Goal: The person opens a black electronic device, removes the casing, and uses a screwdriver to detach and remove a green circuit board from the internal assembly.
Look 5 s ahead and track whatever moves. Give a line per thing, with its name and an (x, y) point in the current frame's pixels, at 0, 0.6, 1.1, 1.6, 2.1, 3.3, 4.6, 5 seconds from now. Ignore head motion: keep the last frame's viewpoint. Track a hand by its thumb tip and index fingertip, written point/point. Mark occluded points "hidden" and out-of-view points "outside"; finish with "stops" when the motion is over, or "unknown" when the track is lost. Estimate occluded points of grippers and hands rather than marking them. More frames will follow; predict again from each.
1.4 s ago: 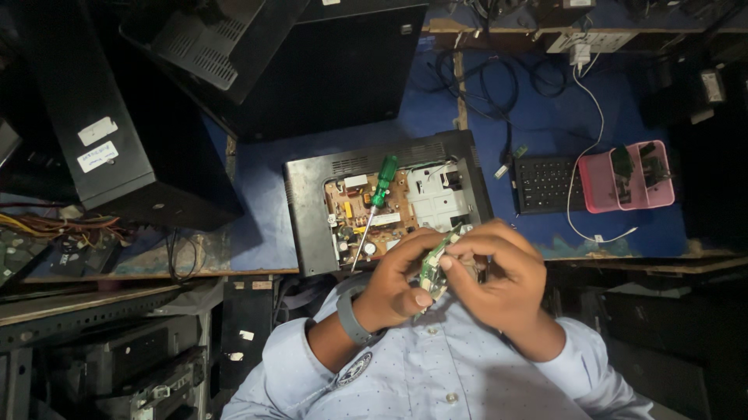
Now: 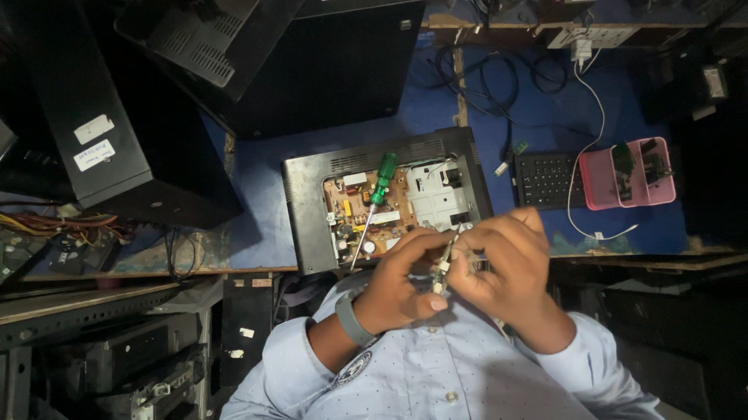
green circuit board: (445, 264) (442, 264) (446, 264) (450, 269) (449, 264) (445, 284) (520, 265) (526, 260)
left hand: (447, 305)/(448, 237) (434, 304)/(451, 239) (446, 304)/(449, 234) (453, 311)/(452, 239) (453, 307)/(456, 241) (421, 301)/(463, 259) (516, 288)/(518, 248) (537, 290)/(508, 227)
right hand: (454, 251)/(464, 245) (457, 252)/(465, 243) (456, 250)/(463, 245) (456, 253)/(468, 251) (457, 255)/(467, 252) (447, 264)/(460, 239) (537, 248)/(527, 231) (541, 296)/(531, 210)

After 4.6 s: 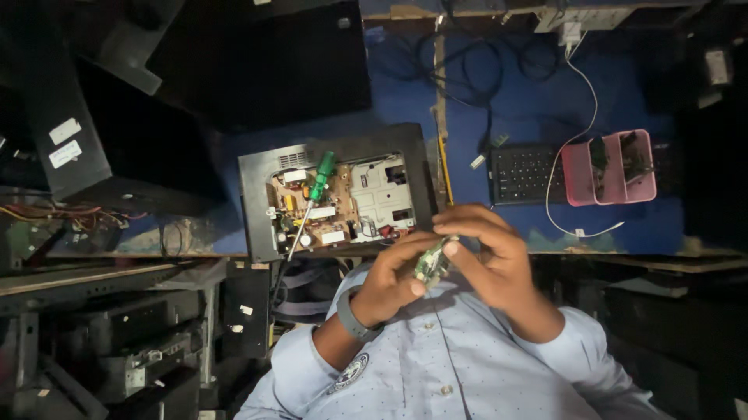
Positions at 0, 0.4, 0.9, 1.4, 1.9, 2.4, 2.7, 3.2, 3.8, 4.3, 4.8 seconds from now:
green circuit board: (435, 262) (439, 258) (449, 257) (447, 261) (446, 270) (444, 266) (441, 267) (443, 266) (445, 264) (413, 265) (464, 351)
left hand: (423, 286)/(445, 245) (453, 289)/(423, 224) (448, 317)/(406, 235) (442, 311)/(396, 230) (433, 314)/(398, 238) (438, 309)/(401, 234) (437, 297)/(414, 233) (438, 298)/(425, 247) (446, 299)/(419, 240) (410, 311)/(433, 242) outside/(480, 327)
right hand: (450, 246)/(440, 229) (445, 295)/(450, 207) (490, 287)/(466, 203) (493, 295)/(469, 207) (482, 318)/(475, 221) (472, 317)/(472, 224) (462, 319)/(463, 226) (458, 319)/(461, 225) (450, 312)/(452, 219) (469, 264)/(453, 206) (463, 252)/(453, 225)

